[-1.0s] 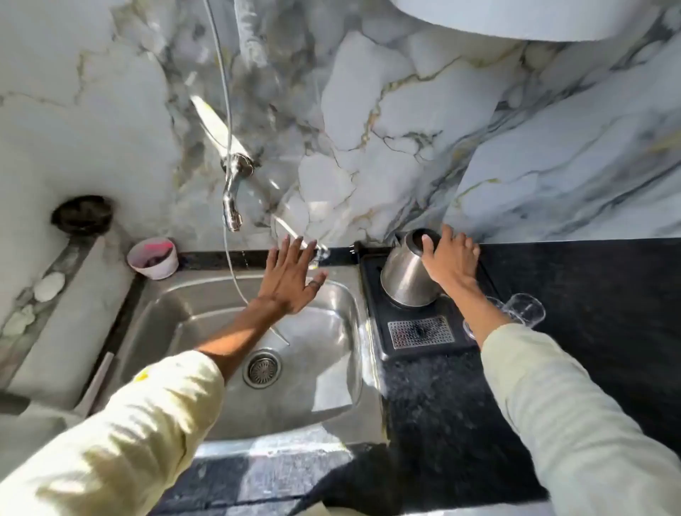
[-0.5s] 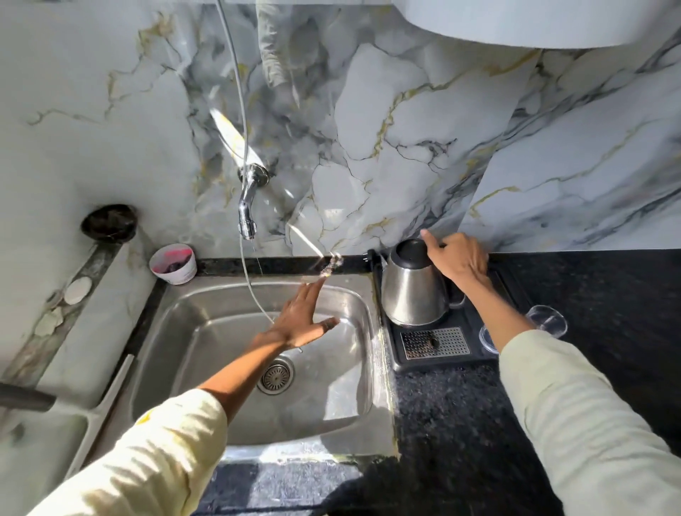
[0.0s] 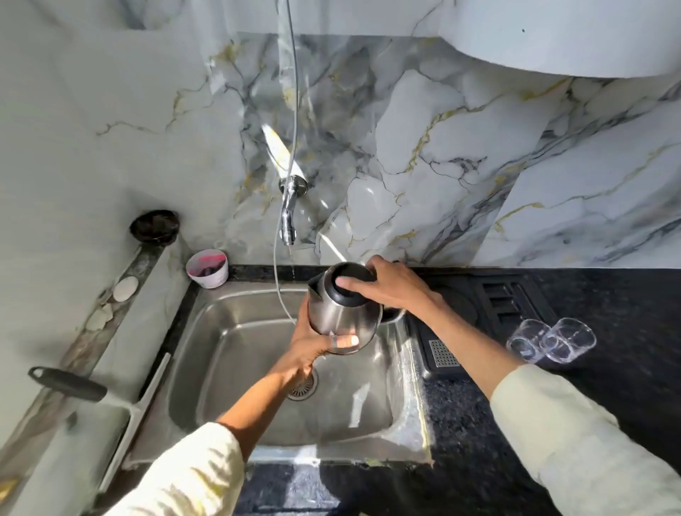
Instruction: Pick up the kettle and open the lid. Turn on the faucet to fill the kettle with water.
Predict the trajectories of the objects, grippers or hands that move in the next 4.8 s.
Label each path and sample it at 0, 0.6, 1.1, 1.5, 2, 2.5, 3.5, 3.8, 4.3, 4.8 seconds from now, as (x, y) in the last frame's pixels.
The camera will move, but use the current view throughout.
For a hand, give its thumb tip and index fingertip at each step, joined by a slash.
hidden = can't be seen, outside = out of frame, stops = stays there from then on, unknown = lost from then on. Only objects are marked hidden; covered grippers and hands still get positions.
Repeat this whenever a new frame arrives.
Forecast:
steel kettle with black hinged lid: (346, 309) (311, 313) (316, 310) (302, 293) (290, 276) (290, 284) (288, 281) (287, 281) (289, 279) (295, 285)
left hand: (356, 343)/(327, 289) (304, 352)/(304, 293) (305, 313)/(285, 281) (301, 230)/(284, 234) (291, 237)/(279, 234) (272, 267)/(277, 236) (271, 250)/(268, 232) (294, 240)/(278, 246) (300, 235)/(279, 239) (303, 243)/(278, 235)
right hand: (339, 278)/(366, 277) (355, 298)/(333, 273) (347, 309)/(344, 290) (319, 291)/(320, 276) (312, 278)/(315, 266) (314, 288)/(317, 275) (312, 285)/(314, 273) (311, 283)/(311, 270) (310, 281)/(308, 269) (315, 290)/(317, 276)

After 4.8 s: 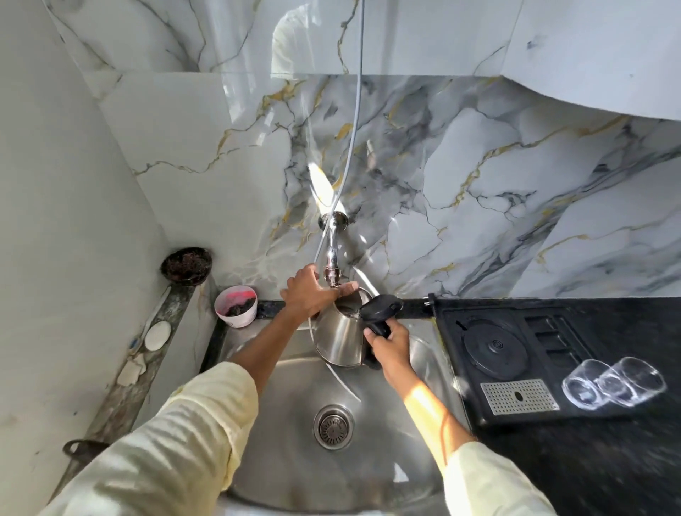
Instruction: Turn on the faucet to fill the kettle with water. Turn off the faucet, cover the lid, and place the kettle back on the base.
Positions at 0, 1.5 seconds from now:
steel kettle with black hinged lid: (344, 330) (501, 326)
left hand: (356, 286)/(323, 275) (446, 342)/(434, 290)
right hand: (366, 335)/(366, 319) (532, 333)/(538, 284)

